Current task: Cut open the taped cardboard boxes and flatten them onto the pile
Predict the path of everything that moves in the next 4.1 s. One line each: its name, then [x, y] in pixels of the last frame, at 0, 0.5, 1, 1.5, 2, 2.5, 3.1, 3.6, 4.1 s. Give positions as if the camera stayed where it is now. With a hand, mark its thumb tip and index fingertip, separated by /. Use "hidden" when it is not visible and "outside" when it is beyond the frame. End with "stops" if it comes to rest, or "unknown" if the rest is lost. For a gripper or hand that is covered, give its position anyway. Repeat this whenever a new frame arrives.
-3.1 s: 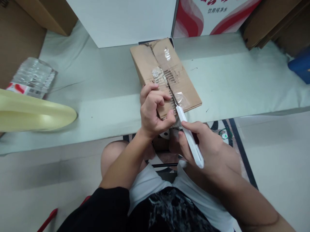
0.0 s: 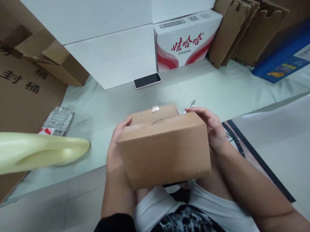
small brown cardboard box with torn tape: [165, 148] [176, 150] [174, 144] [175, 152] [174, 144] [158, 119] [163, 119] [159, 106] [165, 110]
right hand: [207, 118]/[190, 114] [205, 117]/[187, 123] [200, 106]/[195, 106] [198, 108]/[196, 109] [200, 106]/[199, 108] [196, 112]/[192, 103] [195, 115]/[191, 106] [168, 138]/[170, 123] [163, 140]/[163, 140]

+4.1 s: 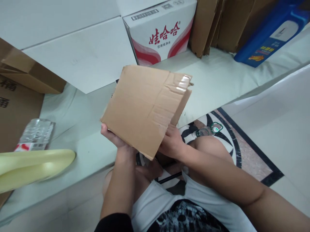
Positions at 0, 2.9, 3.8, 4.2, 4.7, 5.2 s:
small brown cardboard box with torn tape: [146, 110] hidden [218, 18] [199, 33] stops
left hand: [103, 120]/[117, 116] [100, 112]/[119, 111] [98, 112]/[118, 112] [88, 116]/[99, 120] [54, 143]/[60, 156] [49, 140]/[71, 150]

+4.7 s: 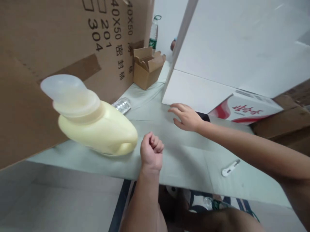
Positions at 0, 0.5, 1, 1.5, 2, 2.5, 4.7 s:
small brown taped cardboard box: [149, 70] [148, 72] [164, 98] [230, 145] [225, 143] [217, 142] [216, 147]
left hand: [154, 131]/[150, 144] [155, 127]/[153, 143] [156, 133]/[158, 146] [177, 131]/[173, 128] [199, 134]/[192, 125] [195, 139]/[190, 133] unknown
right hand: [174, 118]/[166, 112] [142, 78]/[140, 72] [183, 113]/[179, 108] [283, 179]/[274, 184] [258, 169]/[263, 165] [241, 162]/[249, 152] [245, 163]/[228, 147]

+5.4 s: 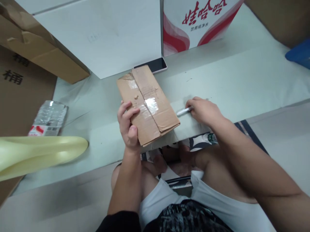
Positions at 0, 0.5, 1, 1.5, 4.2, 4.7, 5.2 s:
white utility knife: [186, 110] [228, 79] [234, 129] [189, 142] [189, 102] hidden hidden
small brown taped cardboard box: [148, 105] [148, 106] [157, 106] [158, 105] [134, 96] [155, 135] [165, 138]
left hand: [135, 127]/[139, 111] [137, 126]/[141, 111] [147, 128]/[152, 111] [151, 128]/[158, 113] [114, 120]/[115, 110] unknown
right hand: [195, 109]/[188, 109] [206, 89]/[210, 83] [210, 113]/[222, 120] [178, 132]/[179, 137] [186, 104]/[182, 99] [204, 111]/[187, 95] [200, 112]/[190, 91]

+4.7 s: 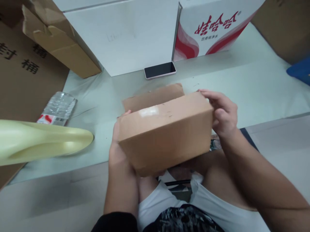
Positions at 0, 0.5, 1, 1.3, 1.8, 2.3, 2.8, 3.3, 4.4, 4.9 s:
small brown taped cardboard box: [165, 131] [174, 135] [175, 136] [173, 138] [170, 136] [154, 110] [154, 109] [160, 106] hidden outside
right hand: [216, 110]/[199, 96] [212, 112]/[200, 93] [207, 110]/[200, 90] [208, 110]/[200, 90] unknown

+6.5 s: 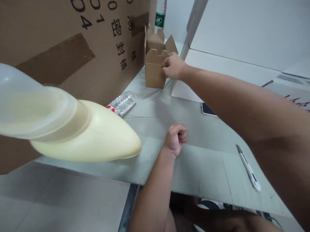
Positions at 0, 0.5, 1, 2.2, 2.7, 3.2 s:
small brown taped cardboard box: [159, 63] [203, 106] [260, 172] hidden [288, 153] outside
left hand: [186, 129]/[175, 134] [151, 125]/[154, 123] unknown
right hand: [163, 70]/[163, 72] [260, 87]/[250, 102] [285, 185]/outside [291, 179]/[253, 165] outside/[292, 176] outside/[276, 166]

